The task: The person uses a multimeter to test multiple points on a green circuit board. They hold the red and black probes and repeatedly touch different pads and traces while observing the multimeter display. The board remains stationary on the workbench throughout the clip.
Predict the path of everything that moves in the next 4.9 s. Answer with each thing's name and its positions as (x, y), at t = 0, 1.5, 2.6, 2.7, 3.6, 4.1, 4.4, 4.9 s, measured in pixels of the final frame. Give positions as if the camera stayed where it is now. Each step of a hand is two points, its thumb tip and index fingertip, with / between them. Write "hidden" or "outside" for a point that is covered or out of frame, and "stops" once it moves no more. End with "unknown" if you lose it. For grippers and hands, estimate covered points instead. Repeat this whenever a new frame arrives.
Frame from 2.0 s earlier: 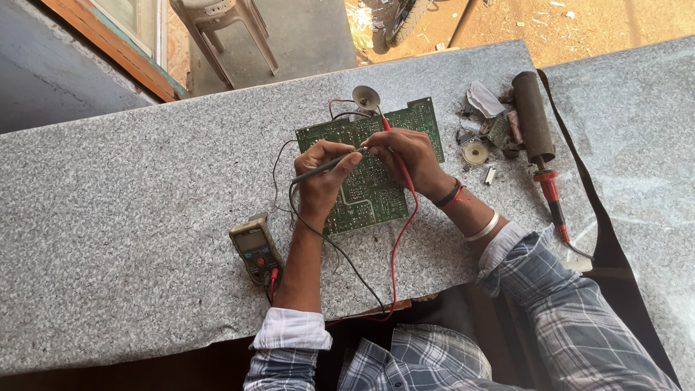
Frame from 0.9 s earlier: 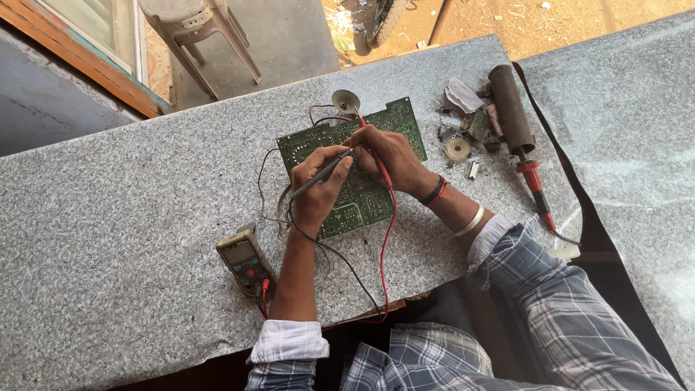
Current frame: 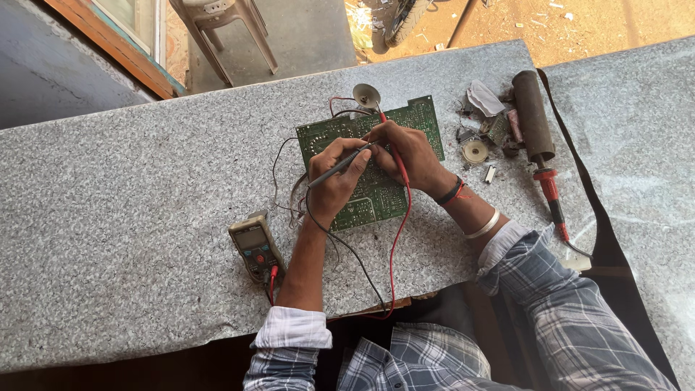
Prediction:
left hand: (368, 153)/(364, 145) (367, 157)/(364, 150) (364, 149)/(361, 164) (365, 149)/(362, 164) (367, 155)/(362, 156) stops

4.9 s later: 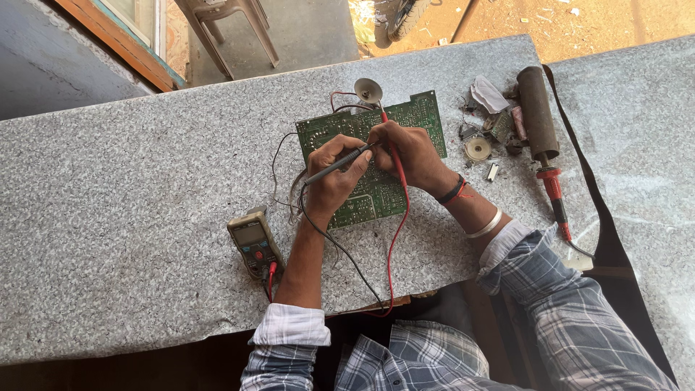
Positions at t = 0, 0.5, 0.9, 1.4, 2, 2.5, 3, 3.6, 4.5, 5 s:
black multimeter probe: (336, 165) (333, 169) (331, 170) (328, 165) (329, 165) (329, 166) (321, 166) (327, 162) stops
left hand: (369, 153)/(365, 150) (368, 149)/(363, 159) (362, 145)/(355, 169) (351, 140)/(363, 160) (358, 142)/(363, 162) (366, 153)/(366, 153) (334, 139)/(359, 160) (359, 148)/(357, 149) (363, 154)/(358, 145) (364, 151)/(359, 145)
right hand: (373, 150)/(375, 138) (374, 151)/(374, 140) (374, 153)/(373, 143) (368, 153)/(369, 140) (368, 154)/(369, 144) (369, 153)/(370, 142) (364, 154)/(363, 146) (370, 147)/(368, 141) stops

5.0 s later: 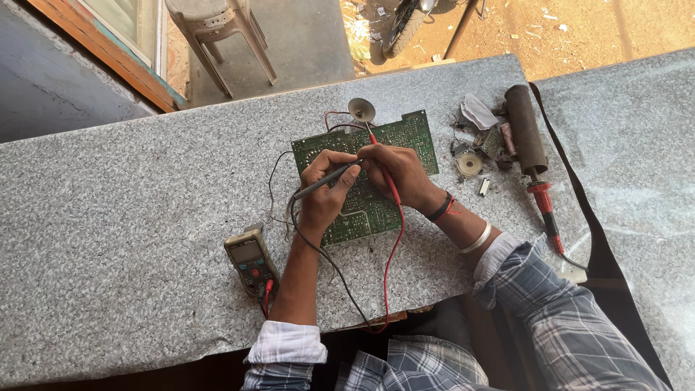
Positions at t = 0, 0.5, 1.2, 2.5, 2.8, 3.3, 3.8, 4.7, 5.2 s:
left hand: (358, 168)/(353, 162) (357, 166)/(353, 159) (359, 168)/(355, 160) (358, 168)/(354, 160) (358, 169)/(354, 161) (362, 168)/(357, 162) (361, 166)/(354, 160) (358, 166)/(351, 176) (351, 162)/(347, 182)

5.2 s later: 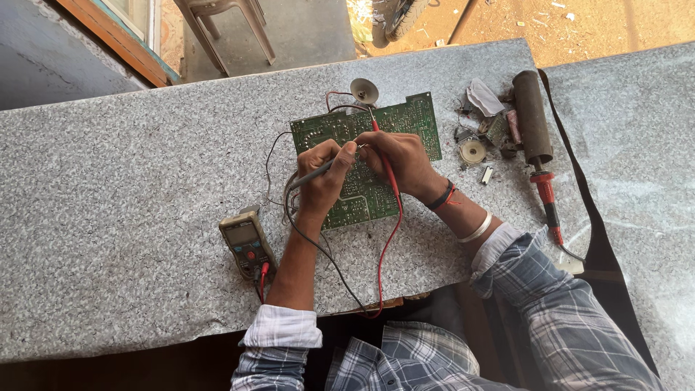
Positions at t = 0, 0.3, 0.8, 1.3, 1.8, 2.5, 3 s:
red multimeter probe: (386, 157) (387, 157) (388, 154) (388, 147) (386, 149) (384, 154) (420, 153)
left hand: (351, 145)/(346, 166) (357, 146)/(349, 163) (360, 144)/(351, 161) (358, 144)/(349, 160) (357, 144)/(349, 160) (360, 146)/(349, 162) (344, 136)/(338, 144)
right hand: (359, 152)/(359, 140) (362, 149)/(361, 138) (363, 148)/(361, 131) (363, 146)/(366, 116) (361, 148)/(360, 124) (365, 148)/(361, 132) (398, 130)/(385, 97)

